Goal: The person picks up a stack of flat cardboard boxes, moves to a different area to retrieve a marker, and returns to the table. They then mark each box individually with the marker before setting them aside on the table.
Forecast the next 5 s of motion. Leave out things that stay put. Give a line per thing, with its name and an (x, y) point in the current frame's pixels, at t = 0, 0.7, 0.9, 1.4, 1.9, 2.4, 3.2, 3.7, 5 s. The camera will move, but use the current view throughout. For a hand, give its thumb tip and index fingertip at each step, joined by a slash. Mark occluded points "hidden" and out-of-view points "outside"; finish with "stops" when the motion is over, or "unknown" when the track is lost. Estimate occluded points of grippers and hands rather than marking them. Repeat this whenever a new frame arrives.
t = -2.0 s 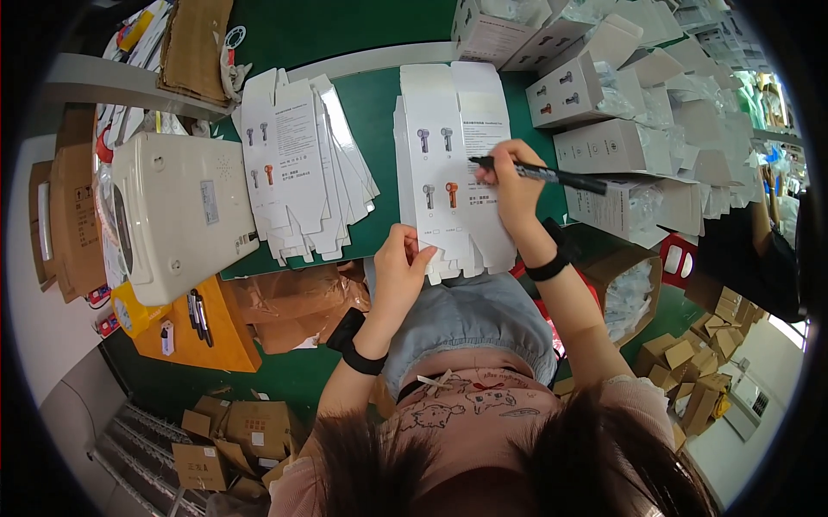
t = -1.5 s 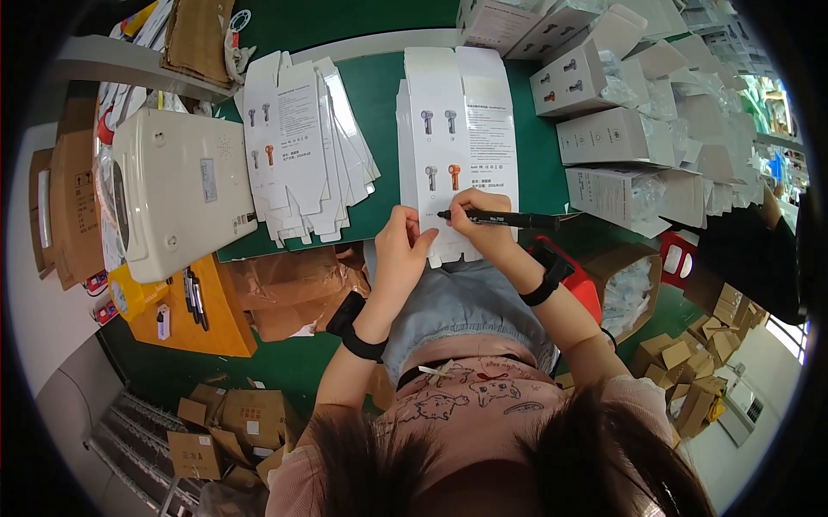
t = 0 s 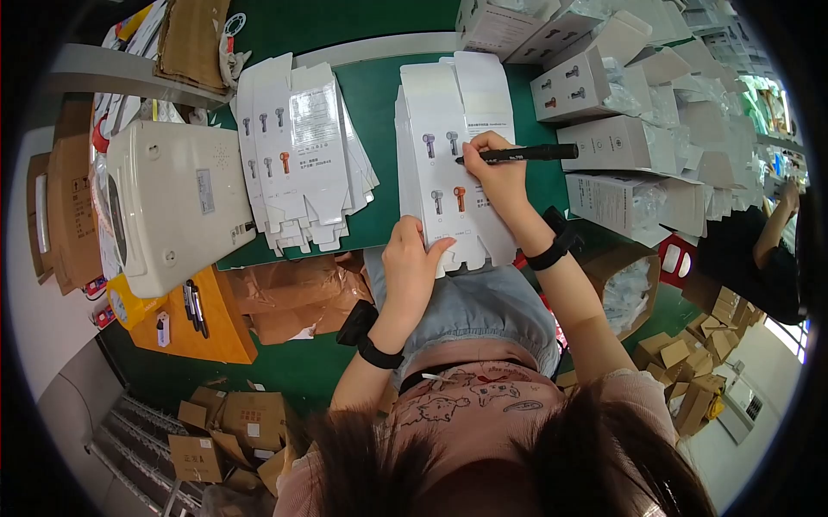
black marker: (517, 154) (505, 231) (497, 234) (574, 207) (542, 202) (536, 209) (527, 178) (544, 196) (527, 198)
stack of flat white boxes: (455, 165) (455, 165) (455, 165) (455, 165) (455, 165) (455, 165) (455, 165) (456, 166) (447, 185)
flat white printed box: (461, 163) (463, 162) (461, 162) (461, 162) (458, 164) (459, 164) (296, 158) stops
left hand: (448, 240)/(420, 234) (444, 249)/(421, 233) (440, 250)/(420, 233) (425, 246)/(406, 233) (432, 234)/(412, 229) (426, 216)/(413, 198) (328, 209)/(301, 195) (434, 220)/(399, 198) (481, 239)/(442, 205)
right hand: (464, 147)/(469, 155) (451, 226)/(456, 228) (447, 228)/(452, 229) (523, 184)/(520, 189) (503, 178)/(502, 179) (497, 185)/(496, 184) (481, 158)/(481, 156) (522, 161)/(533, 146) (507, 162)/(501, 152)

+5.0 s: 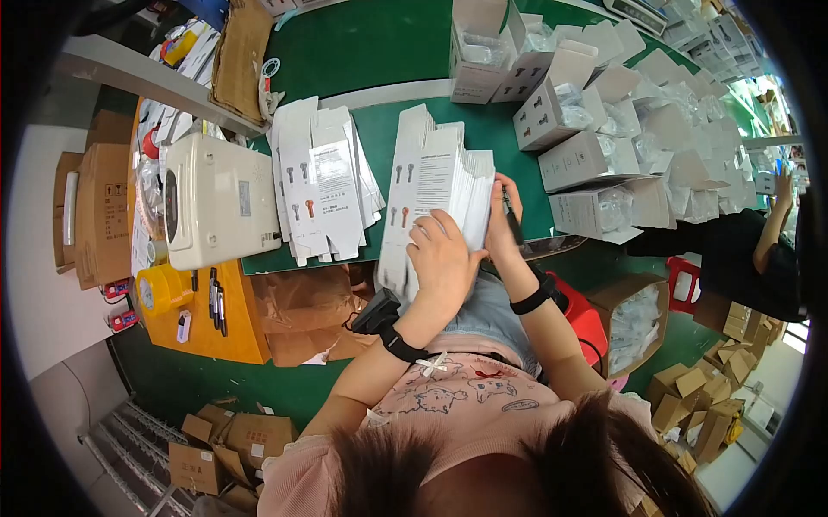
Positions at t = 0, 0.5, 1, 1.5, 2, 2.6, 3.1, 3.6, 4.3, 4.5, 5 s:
black marker: (511, 216) (507, 216) (529, 186) (508, 180) (502, 176) (500, 240) (490, 244) (542, 186) (487, 172) (486, 173) (498, 232)
flat white printed box: (419, 196) (442, 199) (443, 184) (448, 183) (447, 183) (453, 185) (452, 187) (309, 175) (320, 174) stops
left hand: (470, 250)/(435, 220) (433, 239)/(413, 212) (437, 244)/(416, 223) (447, 254)/(428, 230) (448, 253)/(430, 229) (446, 260)/(429, 229) (444, 266)/(430, 228) (323, 256)/(299, 227) (448, 265)/(423, 250) (447, 266)/(422, 251) (445, 260)/(420, 243)
right hand: (490, 184)/(488, 178) (488, 189)/(510, 175) (507, 164)/(508, 149) (462, 171)/(465, 180) (458, 174)/(462, 183) (456, 238)/(461, 239) (449, 245)/(454, 244) (492, 177)/(492, 188) (444, 174)/(447, 178) (443, 175)/(446, 178) (451, 222)/(455, 224)

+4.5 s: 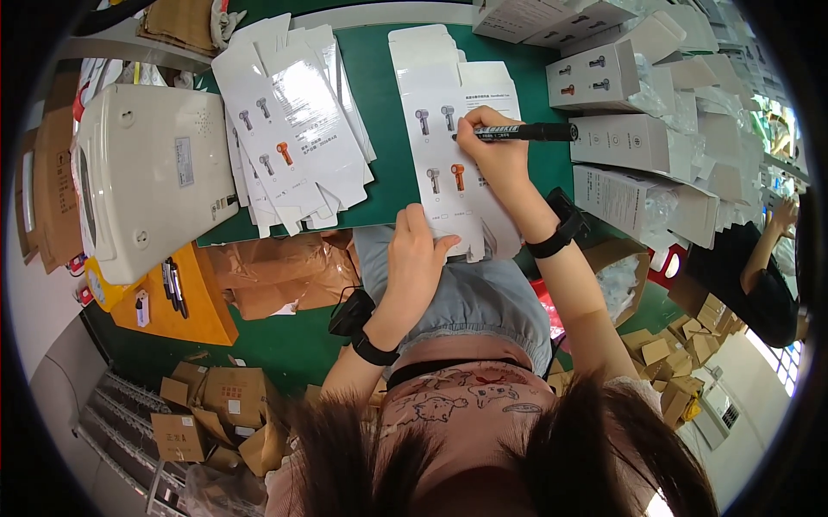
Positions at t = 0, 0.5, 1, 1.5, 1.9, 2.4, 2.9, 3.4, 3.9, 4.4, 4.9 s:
black marker: (517, 132) (527, 211) (501, 220) (590, 181) (521, 143) (519, 140) (506, 226) (500, 230) (592, 184) (522, 143) (520, 141)
flat white printed box: (461, 145) (466, 141) (464, 140) (389, 133) (376, 114) stops
flat white printed box: hidden hidden hidden (497, 154) (497, 154) (464, 148) (466, 148) (465, 149) (403, 150) (329, 118) (329, 118)
flat white printed box: hidden hidden hidden hidden hidden hidden hidden hidden (498, 158) (498, 158) (463, 152)
left hand: (452, 239)/(423, 219) (450, 232)/(420, 209) (447, 229)/(421, 206) (360, 226)/(328, 204) (429, 227)/(392, 199) (453, 237)/(423, 218) (445, 232)/(423, 216) (444, 231)/(422, 215) (361, 235)/(330, 211) (371, 215)/(336, 194) (448, 241)/(423, 226)
right hand: (460, 125)/(463, 130) (468, 191)/(472, 193) (449, 204)/(454, 205) (533, 150)/(530, 154) (466, 131)/(469, 135) (464, 133)/(467, 137) (455, 215)/(458, 212) (451, 218)/(455, 214) (534, 149)/(529, 158) (466, 134)/(469, 139) (467, 139)/(470, 142)

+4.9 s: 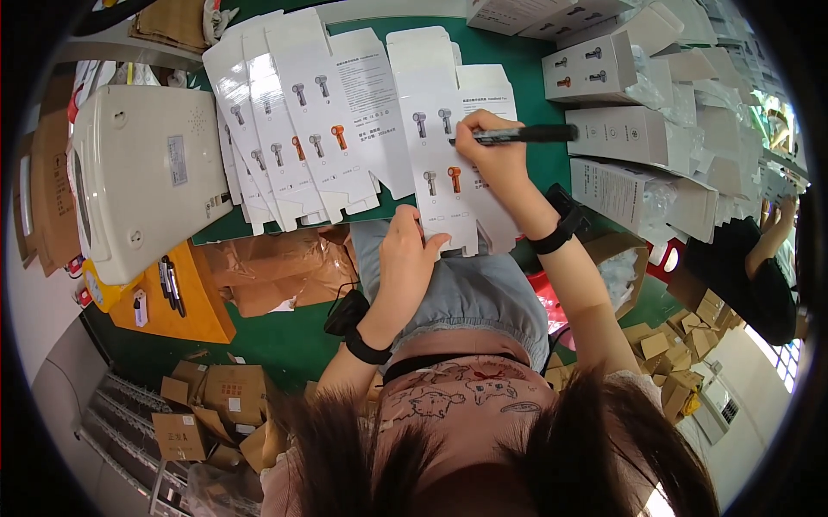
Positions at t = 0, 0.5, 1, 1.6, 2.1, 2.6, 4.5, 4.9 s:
black marker: (515, 134) (499, 222) (515, 217) (516, 138) (513, 139) (505, 221) (511, 136) (497, 223)
flat white printed box: (457, 146) (460, 145) (459, 145) (286, 125) (286, 125) (286, 125) hidden hidden
flat white printed box: hidden hidden hidden (456, 149) (457, 148) (459, 147) (299, 135) (299, 135)
left hand: (444, 236)/(418, 222) (435, 234)/(414, 219) (426, 241)/(409, 230) (403, 223)/(372, 209) (443, 239)/(417, 227) (444, 250)/(418, 229) (443, 240)/(416, 219) (439, 235)/(416, 218)
right hand: (461, 133)/(464, 136) (447, 213)/(452, 212) (461, 207)/(467, 211) (462, 131)/(465, 135) (456, 132)/(460, 135) (451, 213)/(455, 213) (460, 137)/(463, 139) (447, 215)/(452, 215)

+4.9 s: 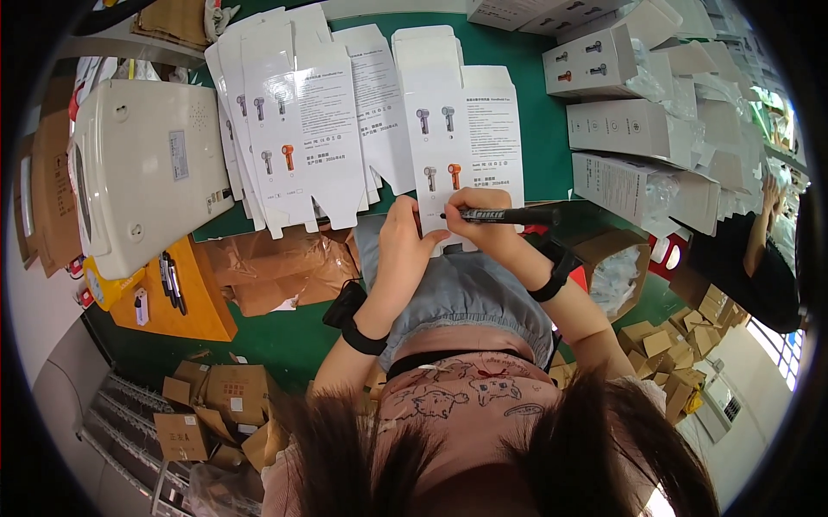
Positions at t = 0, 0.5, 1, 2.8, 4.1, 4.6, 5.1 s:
black marker: (499, 216) (492, 224) (575, 154) (489, 226) (508, 135) (535, 168) (490, 222)
flat white printed box: (461, 142) (461, 142) (338, 124) (298, 123) hidden hidden hidden
flat white printed box: hidden hidden (464, 144) (460, 144) (296, 124) stops
left hand: (441, 229)/(418, 212) (441, 230)/(418, 213) (347, 237)/(313, 212) (437, 233)/(420, 222) (439, 237)/(413, 217) stops
right hand: (449, 209)/(454, 208) (443, 214)/(449, 212) (519, 122)/(517, 129) (442, 215)/(450, 213) (455, 129)/(458, 135) (469, 153)/(471, 159) (442, 212)/(448, 211)

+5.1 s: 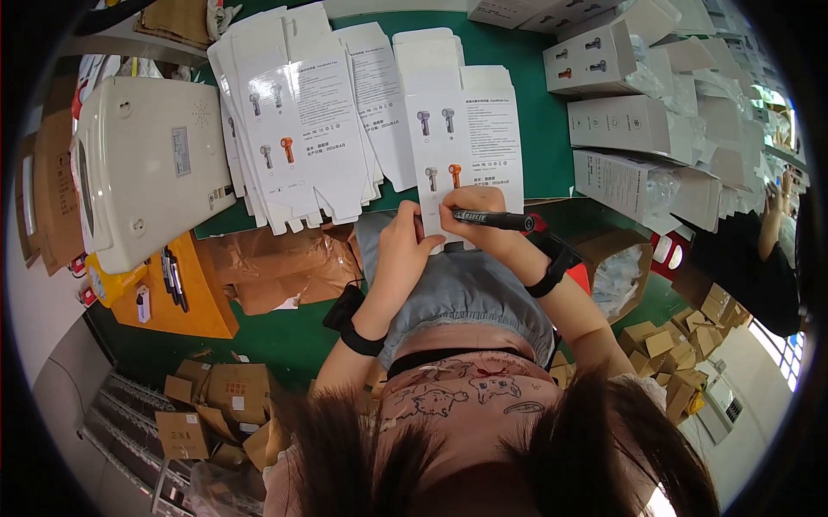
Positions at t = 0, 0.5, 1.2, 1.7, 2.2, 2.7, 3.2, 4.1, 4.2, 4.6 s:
black marker: (492, 220) (529, 215) (508, 129) (507, 129) (500, 212) (518, 204) (526, 134) (524, 188) (509, 212) (495, 216)
flat white printed box: (461, 143) (462, 137) (301, 118) (301, 118) (301, 118) (301, 118) hidden hidden hidden hidden
flat white printed box: hidden hidden (456, 141) (458, 142) (460, 141) (461, 139) (276, 122) stops
left hand: (440, 238)/(419, 219) (426, 242)/(406, 225) (421, 228)/(394, 207) (435, 230)/(413, 220) (446, 231)/(422, 224) (437, 231)/(416, 225) (308, 215)/(276, 212) (444, 227)/(419, 223) stops
right hand: (444, 209)/(449, 209) (479, 194)/(483, 199) (454, 124)/(457, 128) (459, 129)/(461, 132) (451, 205)/(455, 204) (469, 197)/(472, 201) (473, 124)/(475, 133) (470, 172)/(472, 175) (460, 199)/(462, 199) (445, 206)/(451, 205)

